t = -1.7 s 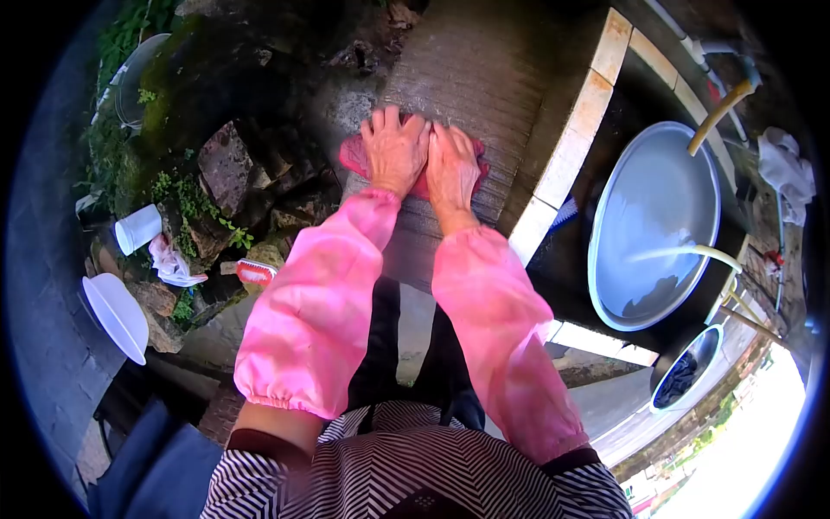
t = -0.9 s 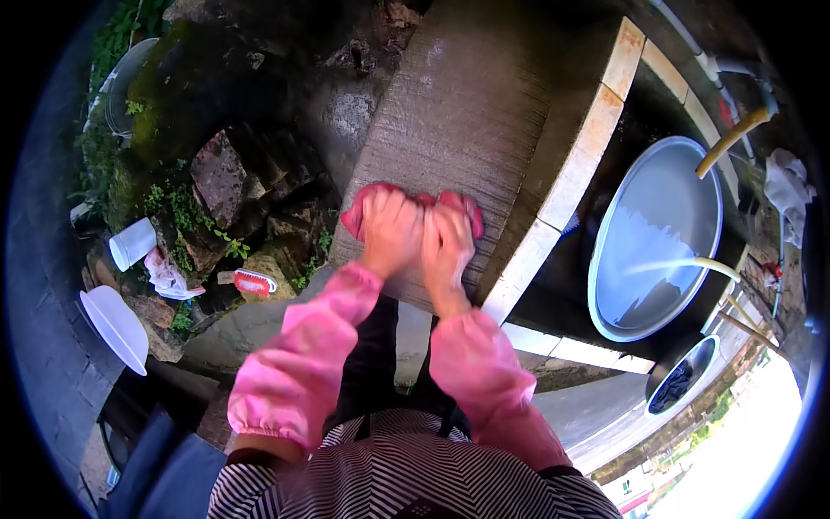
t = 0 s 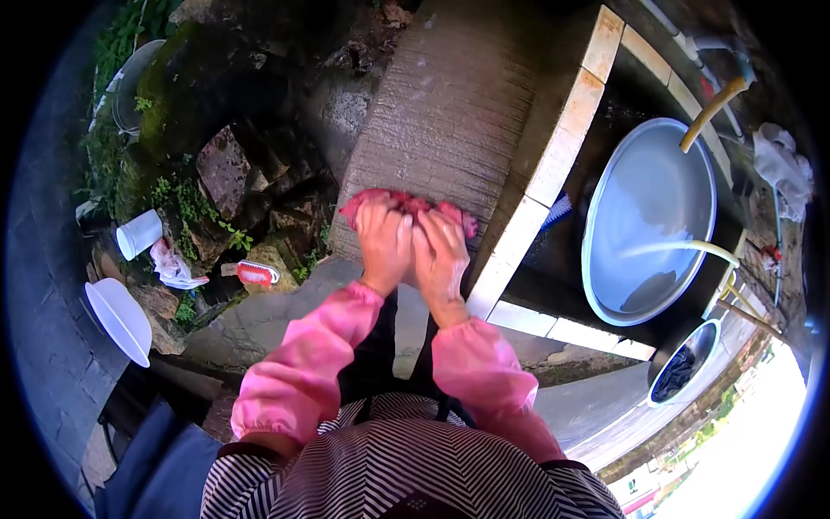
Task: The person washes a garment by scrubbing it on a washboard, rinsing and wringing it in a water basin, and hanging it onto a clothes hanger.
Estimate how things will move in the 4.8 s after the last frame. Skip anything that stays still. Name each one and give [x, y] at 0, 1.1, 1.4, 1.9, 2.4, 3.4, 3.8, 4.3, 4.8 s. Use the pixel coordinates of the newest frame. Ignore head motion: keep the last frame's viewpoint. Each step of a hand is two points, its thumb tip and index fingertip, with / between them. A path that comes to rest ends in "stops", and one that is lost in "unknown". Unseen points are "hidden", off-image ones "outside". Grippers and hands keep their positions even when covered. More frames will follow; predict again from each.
red garment: [409, 214] [408, 215] [413, 181] [413, 187] [409, 177] [409, 168] [409, 178] [407, 176] [404, 149]
left hand: [410, 216]/[406, 217] [413, 221]/[405, 222] [425, 147]/[413, 147] [422, 144]/[411, 145] [418, 139]/[409, 138] [417, 126]/[408, 128] [418, 152]/[408, 152] [408, 198]/[401, 169] [410, 148]/[399, 148]
right hand: [417, 228]/[423, 214] [417, 231]/[421, 223] [432, 152]/[435, 143] [428, 146]/[442, 130] [429, 134]/[431, 130] [424, 126]/[426, 120] [420, 150]/[425, 148] [408, 201]/[430, 175] [411, 124]/[416, 123]

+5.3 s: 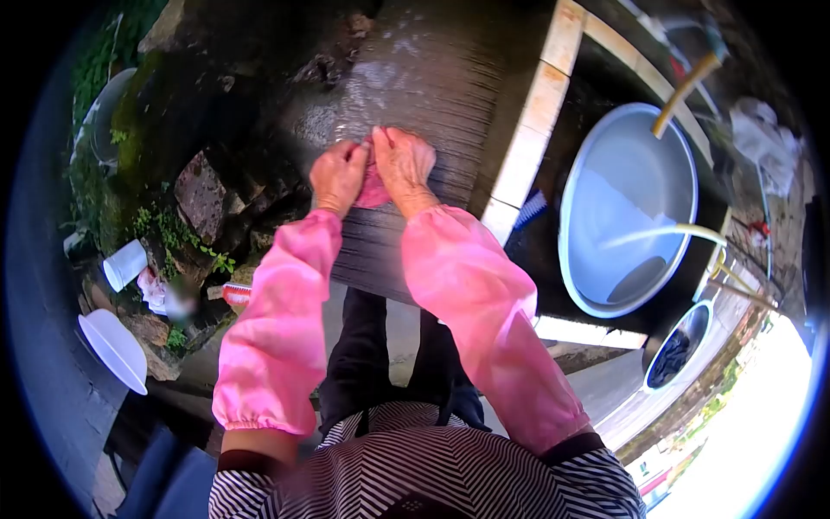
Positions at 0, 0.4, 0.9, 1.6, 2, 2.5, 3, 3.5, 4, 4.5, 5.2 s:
red garment: [372, 179] [631, 280] [629, 215] [689, 281] [655, 236] [603, 246] [654, 237] [645, 210] [608, 246] [455, 274] [376, 165]
left hand: [359, 146]/[355, 153] [562, 177]/[573, 182] [609, 246]/[610, 224] [577, 268]/[576, 261] [573, 277]/[570, 269] [571, 277]/[570, 267] [574, 278]/[568, 267] [567, 283]/[579, 267] [559, 227]/[551, 245] [438, 227]/[454, 212] [398, 145]/[385, 113]
right hand: [375, 132]/[385, 145] [703, 290]/[699, 283] [617, 231]/[628, 239] [711, 299]/[712, 290] [633, 256]/[637, 246] [625, 234]/[624, 242] [691, 231]/[695, 228] [605, 226]/[620, 209] [620, 259]/[615, 239] [507, 281]/[482, 252] [425, 127]/[436, 112]

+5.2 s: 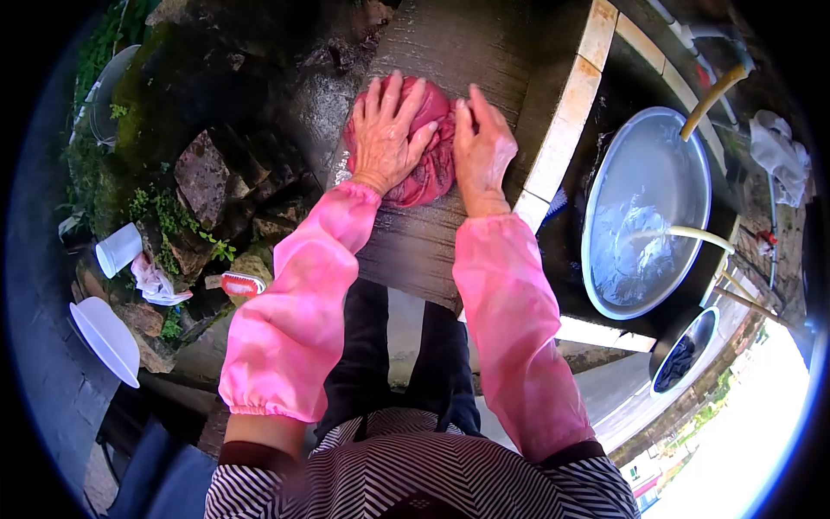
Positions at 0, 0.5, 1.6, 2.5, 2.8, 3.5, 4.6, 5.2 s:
red garment: [405, 143] [392, 165] [403, 149] [410, 165] [412, 216] [421, 181] [415, 171] [418, 190]
left hand: [430, 123]/[417, 88] [399, 160]/[388, 161] [402, 146]/[391, 142] [406, 153]/[402, 146] [414, 240]/[412, 215] [416, 160]/[407, 159] [420, 127]/[407, 132] [421, 150]/[412, 155]
right hand: [461, 106]/[472, 91] [410, 159]/[416, 146] [418, 138]/[422, 127] [420, 152]/[432, 126] [419, 253]/[428, 235] [423, 166]/[431, 153] [427, 134]/[436, 129] [439, 152]/[447, 135]

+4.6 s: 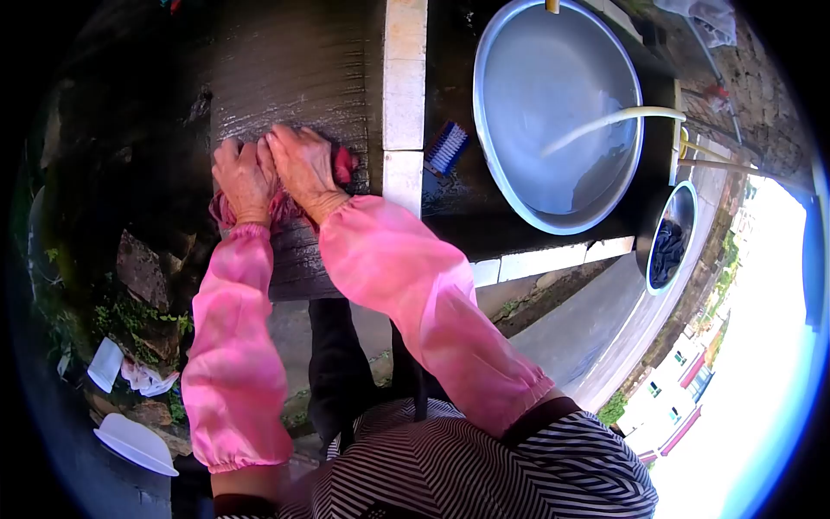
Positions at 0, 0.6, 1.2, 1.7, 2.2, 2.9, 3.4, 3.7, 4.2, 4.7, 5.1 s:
red garment: [279, 184] [284, 202] [289, 219] [289, 210] [285, 207] [290, 239] [283, 223] [270, 183] [276, 200] [271, 192] [283, 224]
left hand: [267, 142]/[260, 151] [271, 165]/[266, 173] [282, 201]/[279, 211] [294, 197]/[288, 203] [285, 177]/[278, 179] [291, 250]/[284, 251] [288, 235]/[282, 231] [258, 143]/[252, 151] [258, 154]/[254, 163] [260, 156]/[256, 162] [280, 209]/[274, 213]
right hand: [271, 147]/[277, 137] [283, 159]/[285, 139] [298, 210]/[299, 199] [300, 200]/[299, 187] [291, 178]/[299, 154] [296, 263]/[296, 252] [300, 222]/[306, 198] [261, 133]/[263, 129] [262, 150]/[265, 141] [264, 150]/[266, 148] [285, 207]/[284, 202]

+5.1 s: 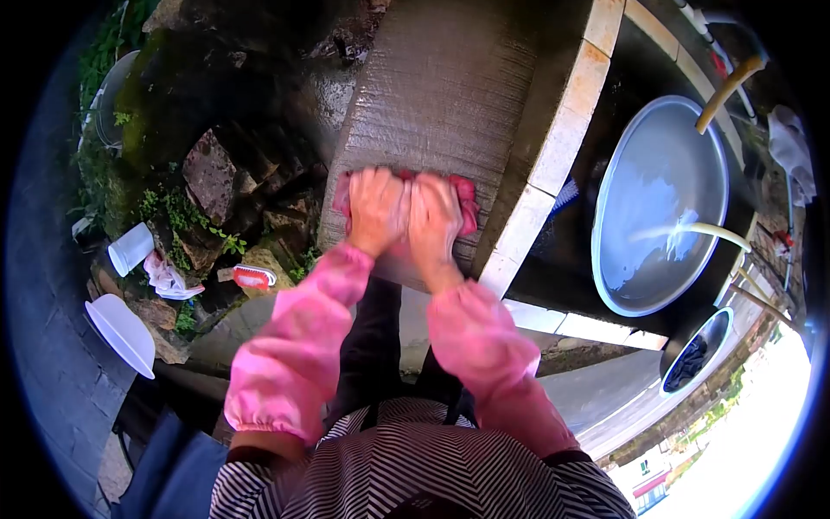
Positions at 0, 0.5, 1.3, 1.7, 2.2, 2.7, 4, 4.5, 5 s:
red garment: [406, 204] [409, 213] [408, 179] [400, 185] [406, 200] [404, 213] [394, 156] [417, 186] [506, 263]
left hand: [409, 188]/[400, 189] [407, 216]/[398, 220] [407, 132]/[392, 128] [405, 172]/[398, 162] [413, 177]/[401, 179] [405, 209]/[395, 205] [401, 151]/[387, 152] [349, 175]/[337, 182] [467, 268]/[464, 259]
right hand: [415, 188]/[417, 184] [413, 220]/[421, 212] [423, 140]/[435, 124] [408, 149]/[411, 150] [419, 184]/[420, 179] [406, 218]/[414, 205] [399, 120]/[401, 128] [481, 131]/[471, 136] [573, 244]/[559, 232]

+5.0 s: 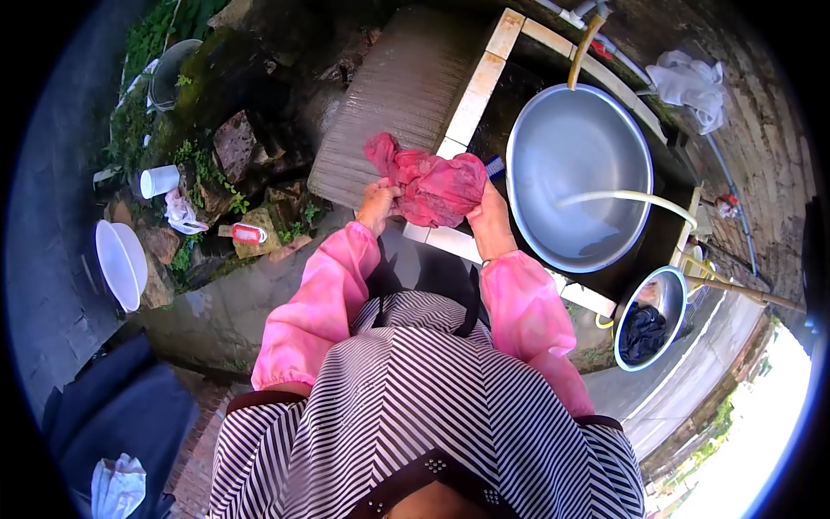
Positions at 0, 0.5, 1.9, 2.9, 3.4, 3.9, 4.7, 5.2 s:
red garment: [431, 183] [445, 165] [381, 199] [316, 156] [272, 153] [312, 183] [316, 131] [393, 204]
left hand: [402, 182]/[403, 182] [394, 135]/[400, 111] [188, 113]/[197, 102] [219, 152]/[242, 139] [121, 123]/[144, 99] [334, 198]/[285, 67] [169, 60]/outside [248, 103]/[270, 98]
right hand: [478, 170]/[469, 164] [500, 184]/[488, 179] [537, 150]/[524, 135] outside [629, 7]/[624, 9] outside [373, 203]/[401, 172] [548, 259]/[545, 242]

